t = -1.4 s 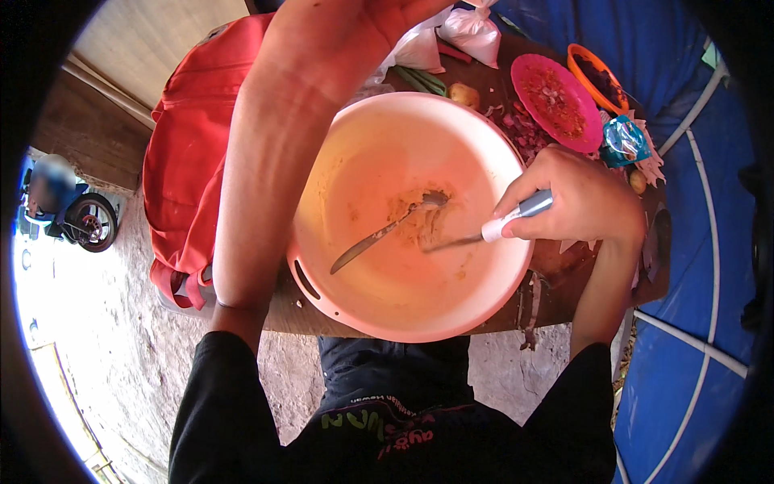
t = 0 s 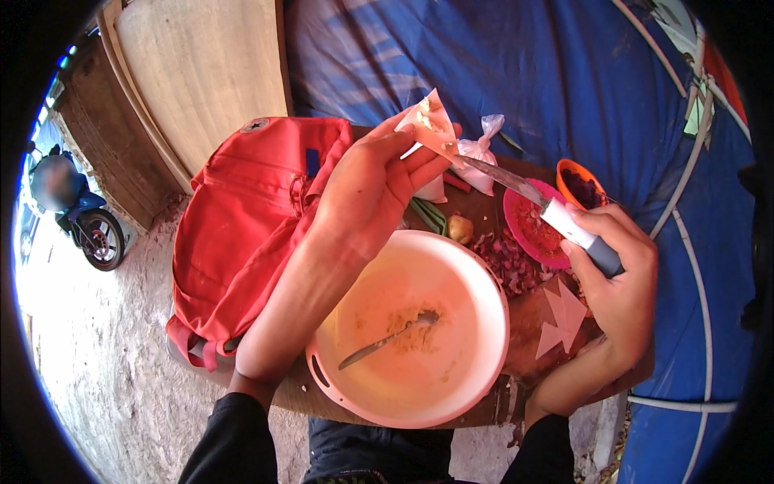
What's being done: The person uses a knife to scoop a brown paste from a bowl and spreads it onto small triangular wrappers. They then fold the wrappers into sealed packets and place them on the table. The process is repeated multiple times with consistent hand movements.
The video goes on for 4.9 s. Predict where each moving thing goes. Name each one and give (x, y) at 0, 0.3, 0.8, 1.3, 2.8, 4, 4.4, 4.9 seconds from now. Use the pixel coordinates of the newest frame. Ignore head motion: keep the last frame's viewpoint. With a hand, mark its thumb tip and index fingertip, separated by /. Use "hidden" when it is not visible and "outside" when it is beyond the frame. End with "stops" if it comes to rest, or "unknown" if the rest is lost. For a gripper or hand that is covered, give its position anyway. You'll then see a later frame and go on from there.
knife with white and gray handle: (539, 201) (575, 168) (526, 179) (506, 182) (523, 177) (537, 159) (521, 165) (501, 167)
triangular wrapper with paste: (433, 126) (447, 133) (462, 149) (458, 151) (456, 139) (460, 152) (447, 162) (439, 156)
left hand: (408, 126)/(430, 104) (420, 125)/(446, 109) (439, 131)/(468, 121) (437, 127)/(467, 121) (412, 135)/(449, 125) (426, 136)/(450, 134) (421, 137)/(456, 139) (407, 127)/(452, 135)
right hand: (574, 243)/(576, 211) (577, 219)/(588, 189) (542, 216)/(536, 175) (526, 224)/(516, 183) (540, 213)/(534, 181) (540, 196)/(541, 153) (529, 195)/(525, 160) (504, 196)/(504, 159)

